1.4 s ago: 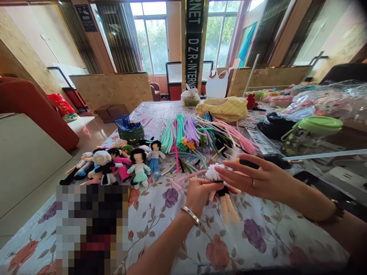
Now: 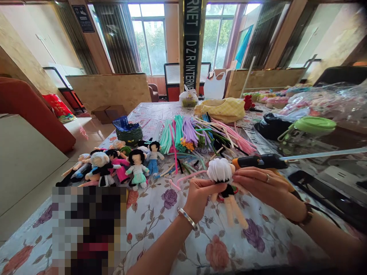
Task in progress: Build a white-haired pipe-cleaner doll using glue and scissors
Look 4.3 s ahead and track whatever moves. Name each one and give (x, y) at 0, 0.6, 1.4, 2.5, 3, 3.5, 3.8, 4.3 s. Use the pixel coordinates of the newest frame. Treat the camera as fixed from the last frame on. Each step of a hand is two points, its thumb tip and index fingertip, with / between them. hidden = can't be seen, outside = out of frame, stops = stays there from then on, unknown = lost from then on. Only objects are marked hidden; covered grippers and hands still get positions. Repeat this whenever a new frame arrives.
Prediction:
white-haired pipe-cleaner doll: (225, 187) (224, 186) (222, 181) (217, 174) (218, 174) (219, 173) (217, 171) (216, 170)
white pipe cleaner: hidden hidden hidden (232, 160) hidden hidden hidden (241, 158)

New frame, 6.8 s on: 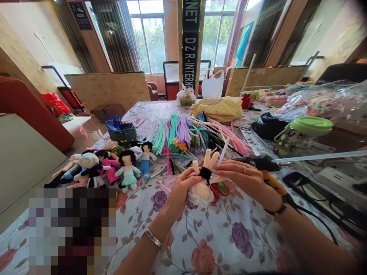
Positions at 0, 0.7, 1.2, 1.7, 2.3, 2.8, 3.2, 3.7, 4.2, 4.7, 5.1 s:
white-haired pipe-cleaner doll: (204, 180) (207, 180) (205, 176) (204, 175) (205, 179) (205, 178) (204, 176) (203, 175) (198, 174) (194, 173) (195, 174)
white pipe cleaner: (224, 151) hidden hidden hidden hidden hidden hidden hidden (207, 182) (215, 194) (222, 203)
left hand: (204, 178)/(204, 170) (206, 179)/(206, 168) (203, 175)/(203, 166) (202, 174)/(201, 165) (203, 178)/(200, 172) (206, 178)/(202, 171) (207, 175)/(203, 171) (205, 175)/(201, 166) (207, 178)/(197, 169) (203, 177)/(192, 170) (203, 180)/(195, 172)
right hand: (225, 178)/(214, 176) (218, 176)/(215, 178) (212, 178)/(212, 179) (211, 176)/(213, 182) (220, 181)/(211, 181) (212, 177)/(211, 181) (210, 179)/(210, 179) (210, 176)/(210, 179) (208, 180)/(205, 183) (208, 187)/(201, 184) (214, 186)/(203, 187)

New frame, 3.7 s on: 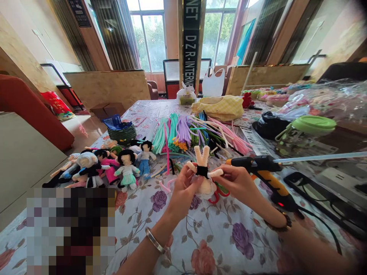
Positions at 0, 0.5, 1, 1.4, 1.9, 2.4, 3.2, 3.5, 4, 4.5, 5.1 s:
white-haired pipe-cleaner doll: (203, 175) (198, 174) (194, 173) (195, 174) (200, 177) (202, 181) (205, 185) (203, 182) (201, 178) (199, 178) (196, 176)
white pipe cleaner: hidden (208, 182) (215, 194) (222, 204) (217, 206) (214, 166) (221, 162) (212, 183) (209, 180) (209, 180) (220, 195)
left hand: (206, 175)/(201, 166) (207, 178)/(197, 170) (203, 178)/(192, 170) (203, 180)/(195, 172) (206, 185)/(200, 176) (209, 188)/(202, 178) (213, 194)/(209, 179) (211, 189)/(205, 175) (209, 184)/(203, 173) (209, 181)/(200, 173) (206, 177)/(198, 170)
right hand: (210, 176)/(211, 180) (208, 181)/(205, 183) (209, 187)/(201, 184) (214, 186)/(204, 187) (213, 184)/(207, 186) (208, 181)/(211, 183) (220, 177)/(215, 181) (219, 177)/(212, 181) (209, 181)/(213, 190) (209, 180)/(213, 192) (211, 185)/(206, 185)

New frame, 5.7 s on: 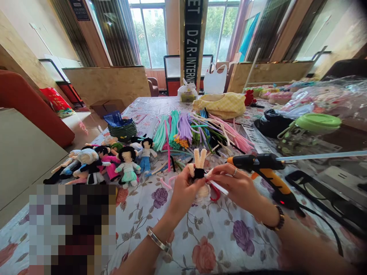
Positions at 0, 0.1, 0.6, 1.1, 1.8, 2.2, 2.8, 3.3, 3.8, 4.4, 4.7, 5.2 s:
white-haired pipe-cleaner doll: (200, 175) (201, 176) (202, 179) (205, 183) (203, 181) (202, 179) (196, 174) (195, 174) (198, 176) (201, 180) (205, 185) (204, 186)
white pipe cleaner: (217, 186) (218, 176) (218, 166) (217, 172) (211, 186) (210, 180) (207, 176) (212, 187) (214, 189) (211, 180) (214, 170) (216, 187)
left hand: (208, 178)/(204, 172) (209, 180)/(206, 173) (211, 185)/(209, 174) (214, 191)/(213, 178) (212, 187)/(209, 175) (214, 182)/(205, 175) (207, 173)/(201, 168) (207, 173)/(198, 170) (206, 175)/(202, 171) (211, 186)/(209, 175) (217, 193)/(212, 179) (216, 194)/(212, 177)
right hand: (215, 179)/(208, 181) (213, 176)/(210, 180) (216, 180)/(213, 176) (223, 179)/(216, 183) (219, 181)/(212, 185) (212, 182)/(211, 183) (211, 182)/(207, 187) (215, 184)/(209, 185) (219, 186)/(210, 186) (211, 183)/(213, 185) (213, 178)/(214, 169) (220, 178)/(215, 182)

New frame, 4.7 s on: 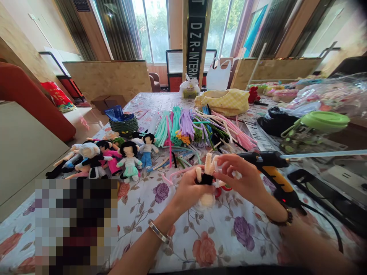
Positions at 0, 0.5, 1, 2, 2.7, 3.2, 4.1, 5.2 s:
white-haired pipe-cleaner doll: (206, 181) (206, 182) (201, 175) (196, 174) (200, 175) (204, 180) (199, 176) (206, 182)
white pipe cleaner: (216, 166) (218, 183) (212, 174) (212, 174) (210, 175) (214, 181) (211, 174) (219, 180)
left hand: (219, 189)/(214, 175) (218, 190)/(214, 173) (213, 178)/(205, 167) (205, 171)/(195, 164) (211, 177)/(206, 170) (215, 187)/(210, 175) (212, 175)/(204, 166) (219, 177)/(214, 172)
right hand: (215, 174)/(216, 165) (222, 175)/(217, 178) (216, 174)/(214, 177) (215, 176)/(211, 170) (215, 176)/(212, 174) (213, 177)/(213, 172) (221, 180)/(219, 185) (216, 170)/(219, 175)

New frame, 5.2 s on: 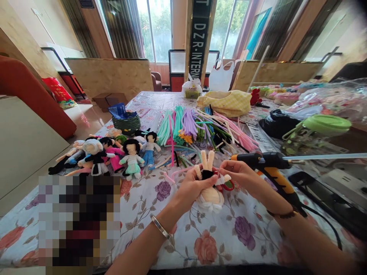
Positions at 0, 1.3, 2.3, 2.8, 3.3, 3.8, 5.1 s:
white-haired pipe-cleaner doll: (209, 180) (202, 174) (199, 174) (201, 176) (201, 176) (202, 176) (214, 179)
white pipe cleaner: (221, 179) (215, 173) (212, 171) (212, 174) (214, 173) (214, 170) (218, 168)
left hand: (222, 176)/(217, 171) (217, 173)/(210, 169) (213, 170)/(204, 165) (217, 176)/(208, 170) (216, 173)/(209, 169) (214, 171)/(211, 168) (220, 177)/(212, 168)
right hand: (218, 169)/(221, 174) (215, 173)/(220, 186) (215, 174)/(214, 180) (212, 176)/(214, 177) (214, 177)/(215, 173) (216, 172)/(214, 166) (221, 163)/(219, 173)

